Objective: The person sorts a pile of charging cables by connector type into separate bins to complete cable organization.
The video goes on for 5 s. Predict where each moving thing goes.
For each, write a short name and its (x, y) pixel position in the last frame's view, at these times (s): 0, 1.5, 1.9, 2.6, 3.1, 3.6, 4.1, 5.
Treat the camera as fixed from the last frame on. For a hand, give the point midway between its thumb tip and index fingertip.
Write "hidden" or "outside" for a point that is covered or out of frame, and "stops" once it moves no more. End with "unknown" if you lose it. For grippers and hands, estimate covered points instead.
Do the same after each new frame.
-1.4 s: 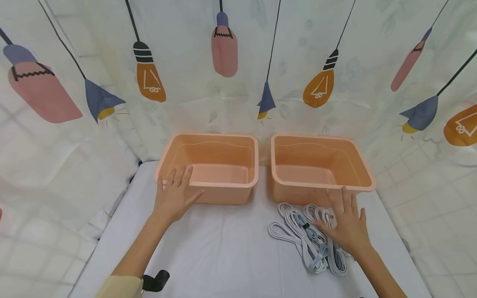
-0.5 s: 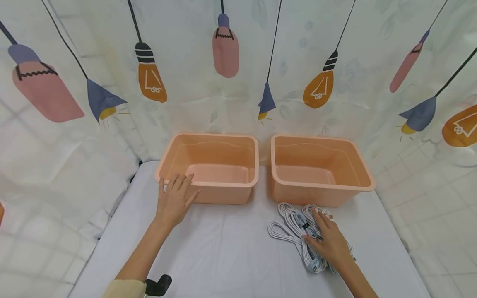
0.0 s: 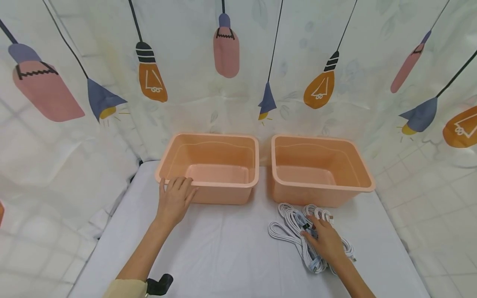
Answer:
light blue coiled cable with black strap: (306, 227) (304, 214) (299, 206) (289, 188) (283, 177) (274, 164) (264, 153) (249, 140)
right hand: (299, 228) (297, 217) (293, 209) (283, 191) (277, 180) (268, 167) (256, 156) (242, 143)

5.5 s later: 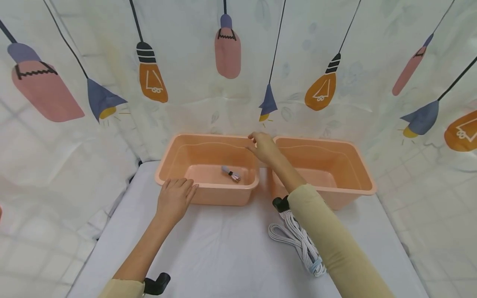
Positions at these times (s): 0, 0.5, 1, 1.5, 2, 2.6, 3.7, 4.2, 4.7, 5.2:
light blue coiled cable: (340, 255) (340, 255) (340, 255) (340, 255) (340, 255) (340, 255) (340, 255) (341, 255) (340, 252) (339, 244)
right hand: (240, 142) (249, 148) (262, 159) (279, 174) (297, 188) (312, 205) (327, 237) (329, 243) (331, 240) (327, 230)

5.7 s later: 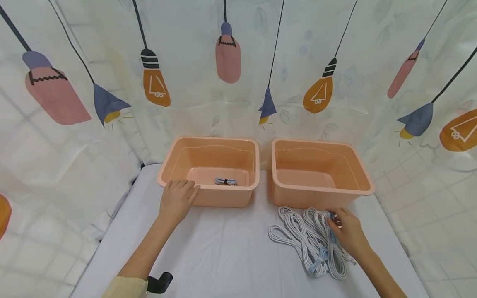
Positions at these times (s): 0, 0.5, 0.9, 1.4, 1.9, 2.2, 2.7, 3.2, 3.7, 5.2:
light blue coiled cable: (332, 228) (325, 212) (317, 203) (307, 194) (294, 182) (286, 176) (272, 164) (263, 154) (254, 147) (244, 177)
right hand: (321, 217) (312, 203) (305, 193) (295, 182) (281, 173) (273, 166) (260, 153) (249, 142) (241, 136) (262, 149)

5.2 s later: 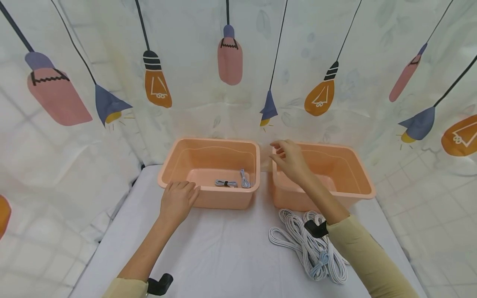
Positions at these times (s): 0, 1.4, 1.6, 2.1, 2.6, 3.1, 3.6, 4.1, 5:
light blue coiled cable with white plug: (320, 264) (320, 264) (320, 264) (320, 264) (320, 264) (319, 265) (314, 259) (309, 246) (296, 218)
right hand: (264, 151) (293, 199) (295, 208) (300, 235) (306, 262) (311, 271) (308, 264) (305, 250) (292, 221)

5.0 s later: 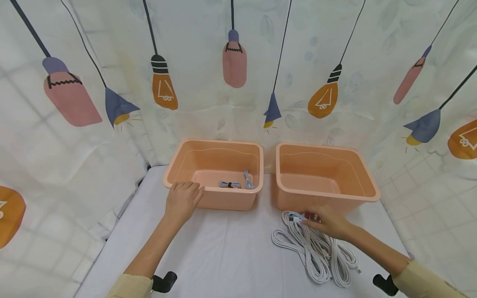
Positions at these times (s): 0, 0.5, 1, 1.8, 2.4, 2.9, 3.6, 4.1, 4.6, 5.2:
light blue coiled cable with white plug: (298, 219) (288, 206) (278, 194) (261, 174) (253, 161) (248, 153) (245, 149) hidden hidden hidden
left hand: (193, 189) (192, 189) (192, 189) (192, 189) (192, 189) (192, 189) (193, 189) (193, 186) (206, 180) (223, 179)
right hand: (295, 222) (285, 209) (275, 198) (256, 178) (247, 164) (242, 155) (239, 142) (248, 149) (258, 158) (272, 173)

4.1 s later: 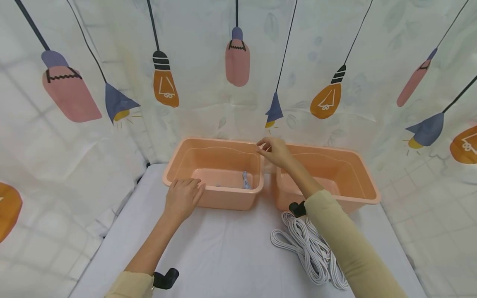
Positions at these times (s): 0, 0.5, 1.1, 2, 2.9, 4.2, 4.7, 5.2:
large white coiled cable: (335, 260) (335, 260) (335, 260) (335, 260) (335, 260) (335, 253) (337, 251) (336, 248)
left hand: (193, 185) (207, 179) (224, 178) (257, 182) (283, 188) (292, 195) stops
right hand: (250, 149) (259, 158) (273, 174) (301, 200) (321, 220) (323, 235) (326, 232) (323, 230)

